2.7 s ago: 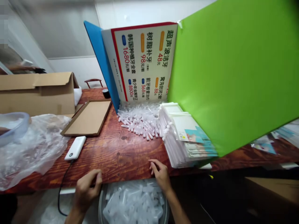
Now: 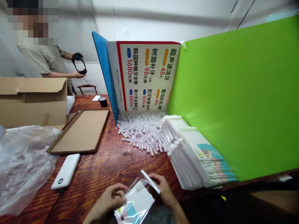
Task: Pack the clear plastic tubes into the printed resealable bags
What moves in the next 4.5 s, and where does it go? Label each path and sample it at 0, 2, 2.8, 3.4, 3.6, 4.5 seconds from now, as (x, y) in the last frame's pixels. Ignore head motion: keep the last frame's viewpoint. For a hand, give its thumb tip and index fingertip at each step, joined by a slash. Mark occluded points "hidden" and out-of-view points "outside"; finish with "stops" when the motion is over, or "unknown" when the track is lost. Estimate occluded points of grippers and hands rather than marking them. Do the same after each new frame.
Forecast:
printed resealable bag: (135, 202) (127, 176) (139, 192) (141, 201) (139, 203) (137, 202)
clear plastic tube: hidden (154, 155) (143, 177) hidden hidden hidden
left hand: (126, 201)/(128, 192) (125, 187)/(130, 182) (134, 199)/(140, 190) (137, 211)/(143, 200) (137, 214)/(142, 201) (129, 194)/(134, 201)
right hand: (147, 179)/(144, 179) (158, 158)/(154, 152) (146, 173)/(146, 172) (146, 180)/(143, 182) (146, 176)/(144, 178) (150, 186)/(148, 183)

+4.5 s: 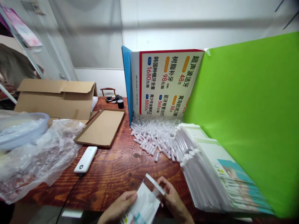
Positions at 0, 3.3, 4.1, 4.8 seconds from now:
printed resealable bag: (221, 161) (226, 168) (135, 168) (140, 180)
clear plastic tube: hidden hidden (157, 157) (151, 161)
left hand: (138, 192)/(141, 201) (143, 192)/(146, 193) (133, 166)/(135, 168) (135, 181)/(141, 175)
right hand: (159, 190)/(157, 188) (225, 193)/(227, 180) (157, 164)/(156, 161) (152, 161)/(153, 159)

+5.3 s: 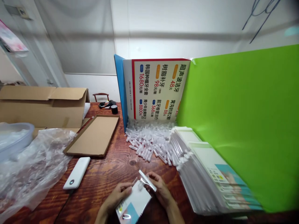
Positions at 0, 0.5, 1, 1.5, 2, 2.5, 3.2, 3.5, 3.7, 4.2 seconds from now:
printed resealable bag: (134, 202) (135, 198) (133, 191) (134, 198) (133, 202) (135, 200) (130, 195) (129, 198) (130, 199) outside
clear plastic tube: hidden hidden (152, 158) (147, 173) hidden hidden hidden hidden hidden hidden
left hand: (133, 189)/(138, 187) (132, 185)/(137, 183) (132, 192)/(133, 179) (131, 201)/(138, 186) (131, 187)/(138, 184) (131, 192)/(138, 183) (132, 197)/(132, 179) (127, 184)/(131, 182) (124, 184)/(129, 181) (128, 212)/(132, 194)
right hand: (147, 178)/(146, 179) (146, 165)/(145, 167) (152, 160)/(150, 157) (149, 173)/(149, 167) (146, 177)/(146, 173) (150, 168)/(150, 171) outside unknown

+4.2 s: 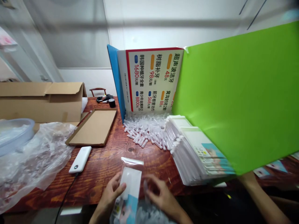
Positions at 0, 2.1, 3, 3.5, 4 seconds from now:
printed resealable bag: (202, 144) (201, 144) (132, 171) (140, 176) hidden
left hand: (127, 182)/(130, 171) (145, 188)/(151, 187) (129, 173)/(131, 173) unknown
right hand: (145, 191)/(142, 181) (198, 156)/(198, 149) (157, 144)/(154, 142) (143, 169)/(142, 166) (147, 141)/(146, 141)

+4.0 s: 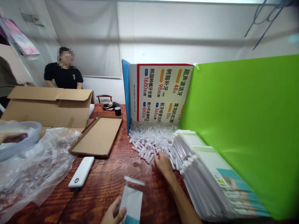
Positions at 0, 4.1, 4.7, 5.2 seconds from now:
printed resealable bag: (219, 170) (201, 163) (219, 185) (135, 178)
right hand: (153, 158)/(152, 158) outside (239, 206)/(229, 197) (157, 186)/(153, 176)

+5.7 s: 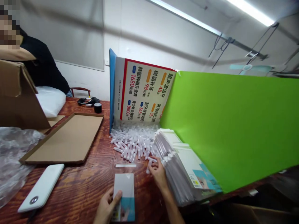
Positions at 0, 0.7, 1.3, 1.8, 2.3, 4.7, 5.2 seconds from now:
printed resealable bag: (124, 195) (127, 214) outside outside outside hidden hidden
printed resealable bag: (195, 167) (195, 167) (195, 167) (195, 167) (195, 167) (197, 164) (150, 180)
clear plastic tube: (149, 167) (145, 179) outside hidden hidden hidden hidden
left hand: (121, 190)/(122, 189) (128, 203)/(128, 205) outside outside outside/(126, 220) unknown
right hand: (149, 164)/(149, 158) (143, 181)/(141, 177) outside/(149, 220) outside outside (211, 192)/(205, 181) (168, 202)/(164, 196)

